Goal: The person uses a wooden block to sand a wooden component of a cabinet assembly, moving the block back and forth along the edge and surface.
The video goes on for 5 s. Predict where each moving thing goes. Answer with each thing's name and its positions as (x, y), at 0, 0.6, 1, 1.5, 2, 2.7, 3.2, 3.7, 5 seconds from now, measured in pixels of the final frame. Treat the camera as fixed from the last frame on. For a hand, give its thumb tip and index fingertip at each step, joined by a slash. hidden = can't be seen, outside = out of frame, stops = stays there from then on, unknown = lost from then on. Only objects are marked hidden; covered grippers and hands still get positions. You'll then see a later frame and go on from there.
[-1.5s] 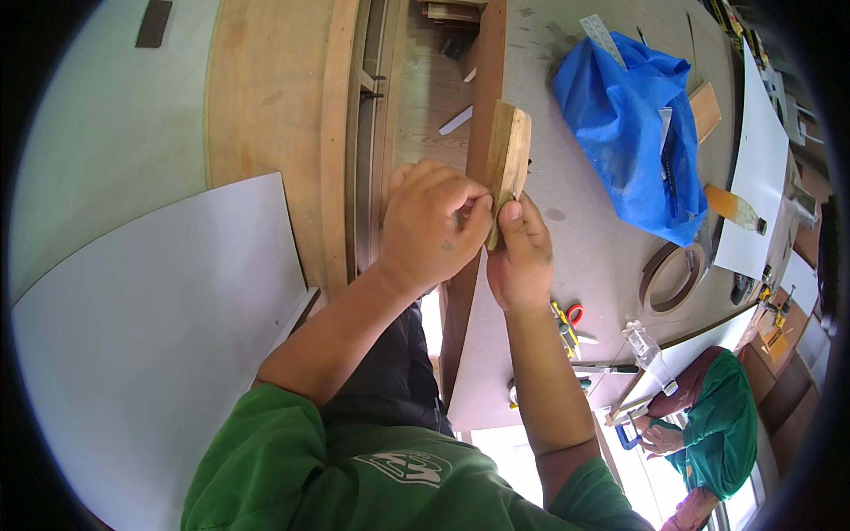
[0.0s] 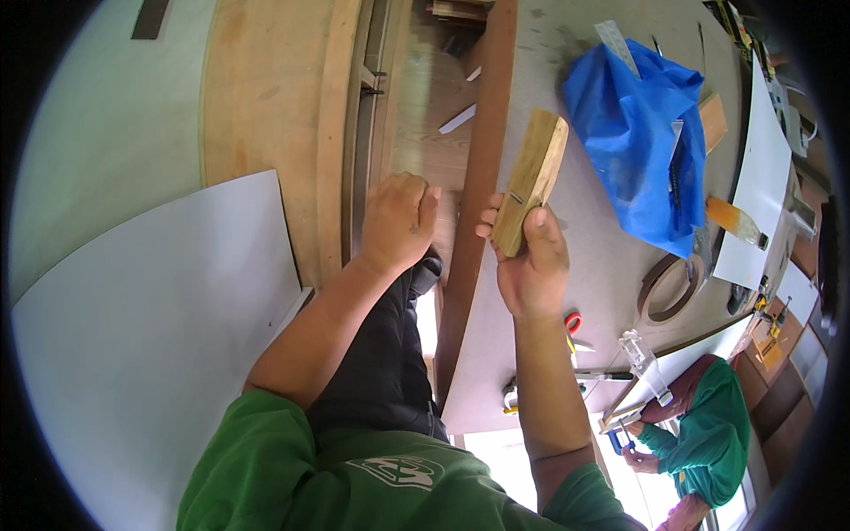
small wooden hand plane: (530, 181) (477, 179) (412, 220) (390, 170) (387, 30) (388, 2) (386, 10) (380, 81) outside
left hand: (426, 200)/(427, 191) (365, 146)/(358, 149) (361, 116)/(328, 75) (342, 56)/(314, 43) (339, 57)/(318, 48) stops
right hand: (539, 209)/(512, 189) (455, 232)/(472, 200) (401, 255)/(409, 229) (382, 178)/(379, 178) (386, 29)/(383, 33) outside (382, 5)/(380, 9) (372, 87)/(372, 90) outside

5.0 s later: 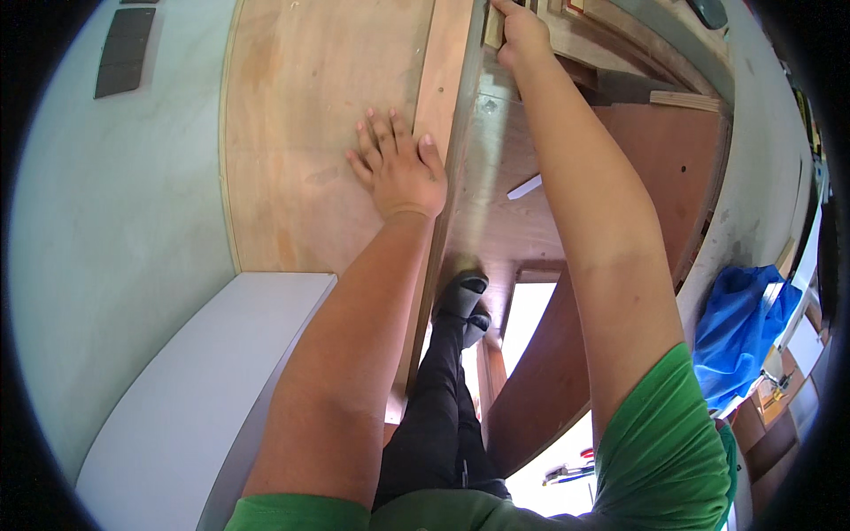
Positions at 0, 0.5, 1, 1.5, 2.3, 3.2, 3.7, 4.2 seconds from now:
small wooden hand plane: (495, 16) (496, 32) (484, 90) (475, 118) (448, 220) (466, 168) (464, 152) (456, 191)
right hand: outside/(484, 3) (497, 20)/(488, 21) (476, 79)/(474, 89) (467, 114)/(465, 120) (442, 219)/(447, 214) (463, 163)/(460, 158) (457, 147)/(455, 149) (449, 187)/(447, 192)

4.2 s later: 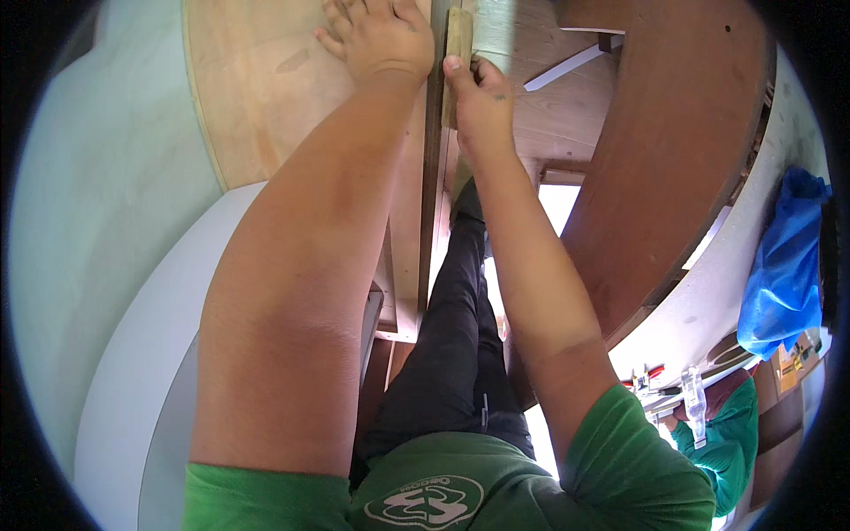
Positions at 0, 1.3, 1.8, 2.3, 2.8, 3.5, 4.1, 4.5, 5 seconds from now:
small wooden hand plane: (457, 64) (448, 251) (458, 94) (445, 174) (441, 223) (448, 134) (446, 240) (478, 168) (456, 218)
right hand: (446, 58)/(446, 67) (442, 251)/(443, 244) (447, 97)/(454, 85) (436, 176)/(441, 164) (433, 227)/(440, 210) (440, 140)/(448, 128) (438, 240)/(440, 232) (479, 164)/(476, 161) (440, 222)/(453, 203)

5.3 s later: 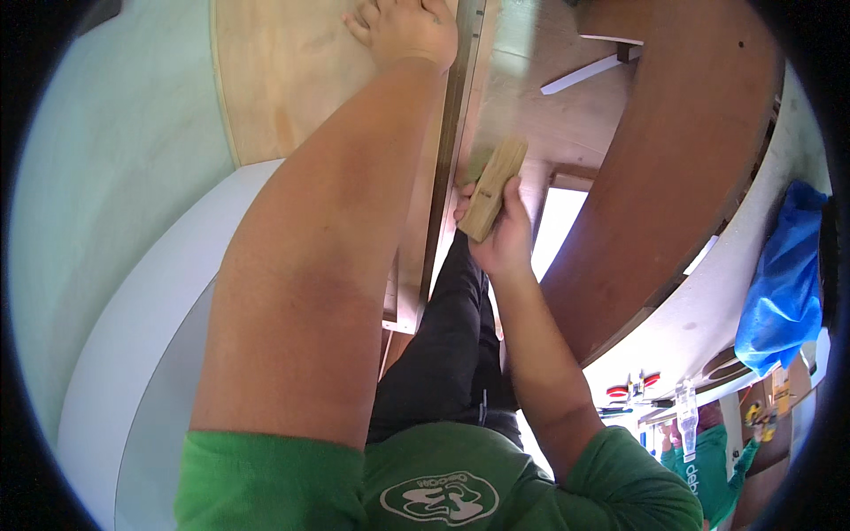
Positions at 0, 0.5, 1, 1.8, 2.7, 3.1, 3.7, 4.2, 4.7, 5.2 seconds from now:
small wooden hand plane: (493, 190) (525, 109) outside hidden outside outside (494, 119) outside outside outside
right hand: (515, 177)/(487, 173) (543, 112)/(508, 103) outside unknown

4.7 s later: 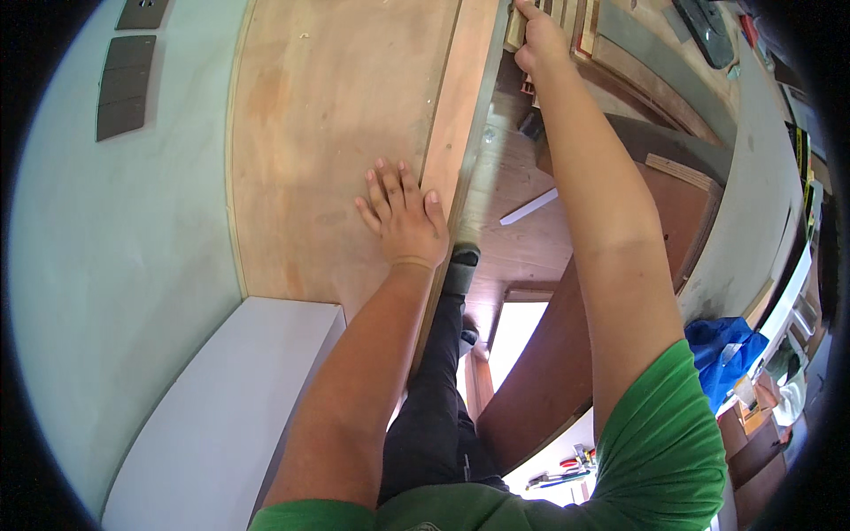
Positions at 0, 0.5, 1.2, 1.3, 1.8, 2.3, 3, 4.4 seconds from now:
small wooden hand plane: (518, 19) (515, 36) (501, 85) (502, 100) (486, 154) (465, 220) (445, 323) (519, 12)
right hand: (517, 3)/(523, 13) (518, 18)/(508, 19) (500, 75)/(490, 79) (499, 95)/(489, 97) (485, 149)/(476, 150) (459, 221)/(455, 217) (440, 325)/(437, 317) outside

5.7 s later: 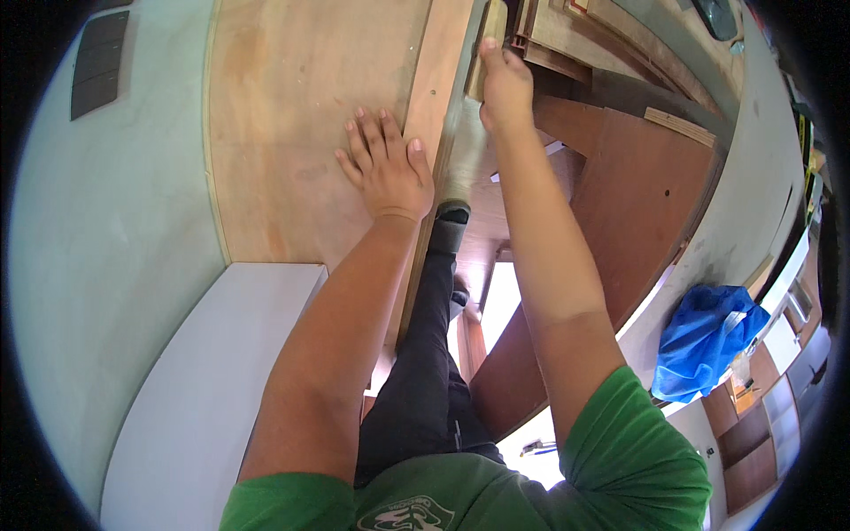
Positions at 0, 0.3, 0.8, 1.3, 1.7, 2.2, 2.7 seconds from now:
small wooden hand plane: (486, 48) (476, 86) (460, 154) (435, 234) (449, 241) (421, 248) (414, 285)
right hand: (490, 34)/(477, 48) (471, 81)/(463, 96) (456, 153)/(447, 160) (429, 239)/(432, 239) (448, 246)/(439, 240) (420, 264)/(427, 234) (415, 297)/(416, 272)

